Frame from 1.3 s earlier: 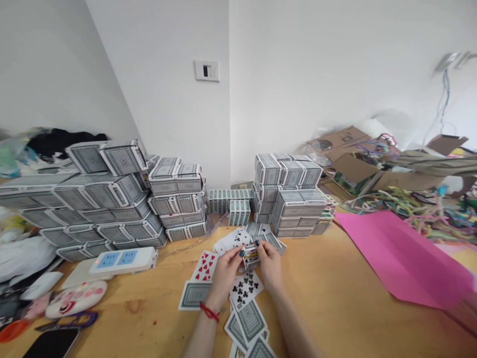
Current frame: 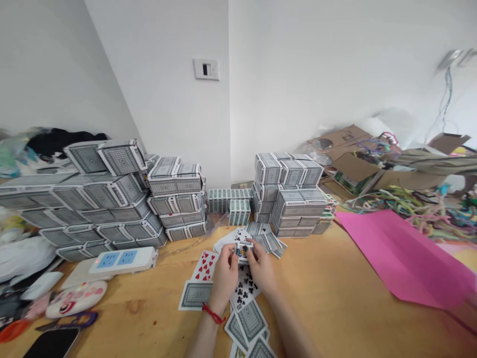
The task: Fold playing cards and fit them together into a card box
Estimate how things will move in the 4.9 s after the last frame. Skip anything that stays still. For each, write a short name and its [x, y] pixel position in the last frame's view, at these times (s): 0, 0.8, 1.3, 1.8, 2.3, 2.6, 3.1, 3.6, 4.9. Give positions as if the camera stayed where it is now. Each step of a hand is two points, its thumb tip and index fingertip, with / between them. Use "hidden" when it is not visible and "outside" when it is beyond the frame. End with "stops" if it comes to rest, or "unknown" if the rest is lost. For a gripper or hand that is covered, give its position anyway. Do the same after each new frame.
folded playing card piece: [243, 252] [241, 255] [240, 255] [247, 262] [245, 260] [244, 260] [242, 260] [241, 260] [236, 257]
left hand: [237, 255]/[237, 250] [237, 254]/[239, 246] [234, 252]/[236, 246] [240, 254]/[241, 250] [235, 251]/[237, 251] [233, 251]/[236, 251] [232, 251]/[234, 251] [233, 252]/[235, 249] [227, 250]/[228, 248]

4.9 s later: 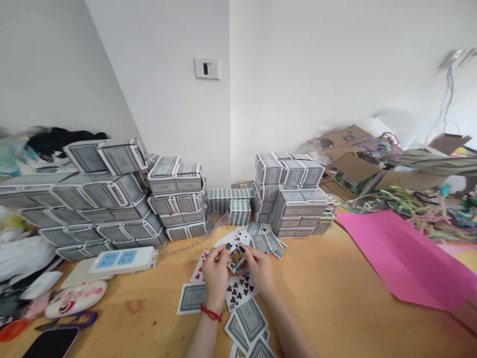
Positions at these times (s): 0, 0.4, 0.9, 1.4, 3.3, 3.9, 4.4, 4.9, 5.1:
folded playing card piece: [236, 258] [242, 258] [247, 262] [249, 254] [245, 256] stops
left hand: [228, 250]/[228, 248] [234, 252]/[234, 249] [241, 262]/[247, 257] [244, 267]/[245, 260] [244, 273]/[245, 271] [246, 268]/[244, 242] stops
right hand: [244, 250]/[239, 254] [253, 248]/[247, 250] [256, 246]/[251, 255] [264, 242]/[259, 247] unknown

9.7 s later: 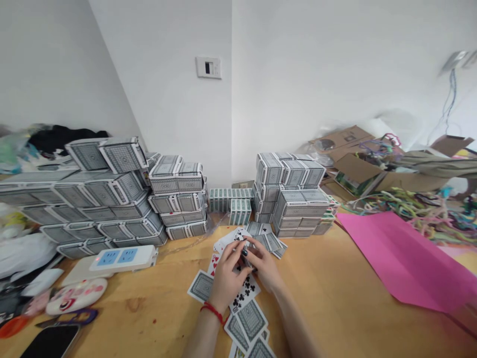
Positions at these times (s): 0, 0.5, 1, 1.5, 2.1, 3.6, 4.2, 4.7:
left hand: [245, 267]/[246, 243] [250, 266]/[248, 243] [238, 249]/[242, 253] [240, 258]/[237, 255] [248, 261]/[241, 239] [238, 265]/[243, 241] stops
right hand: [247, 253]/[245, 240] [248, 254]/[251, 237] [245, 258]/[251, 236] [241, 264]/[250, 234] [253, 249]/[252, 235] [251, 248]/[246, 256] stops

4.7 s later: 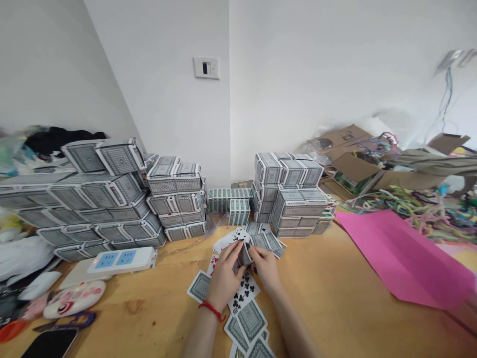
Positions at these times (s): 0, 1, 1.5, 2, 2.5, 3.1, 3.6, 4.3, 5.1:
folded playing card piece: [245, 254] [242, 254] [241, 254] [238, 253] [239, 255] [241, 254] [237, 253] [238, 259] [232, 253]
left hand: [239, 266]/[244, 243] [235, 267]/[244, 242] [235, 266]/[243, 243] [234, 264]/[239, 241] [233, 268]/[241, 244] [235, 265]/[242, 242] [233, 262]/[238, 240] [238, 252]/[236, 252] [227, 247]/[229, 256]
right hand: [249, 248]/[245, 257] [247, 252]/[245, 246] [248, 250]/[244, 249] [246, 253]/[241, 255] [246, 253]/[246, 268] [248, 252]/[246, 267] [242, 259]/[239, 250] [242, 259]/[243, 260] [238, 255]/[236, 254]

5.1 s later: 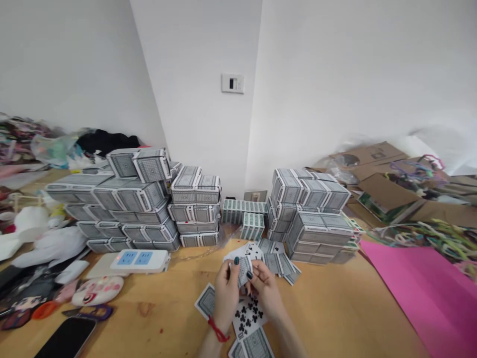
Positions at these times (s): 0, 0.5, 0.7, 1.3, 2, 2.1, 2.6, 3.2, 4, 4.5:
folded playing card piece: [243, 271] [239, 273] [239, 275] [250, 279] [247, 281] [245, 282] [251, 282] [240, 274] [246, 264] [286, 262]
left hand: [238, 263]/[239, 272] [233, 264]/[236, 274] [234, 264]/[235, 274] [248, 269]/[247, 281] [242, 268]/[246, 279] [241, 269]/[246, 278] [247, 272]/[245, 289] [230, 264]/[236, 282] [237, 266]/[242, 283] [244, 274]/[245, 271]
right hand: [249, 273]/[246, 272] [244, 276]/[243, 275] [244, 278]/[244, 278] [255, 265]/[257, 278] [253, 266]/[252, 279] [253, 267]/[251, 280] [258, 266]/[255, 280] [252, 268]/[246, 271] [256, 267]/[254, 265] [282, 263]/[287, 256]

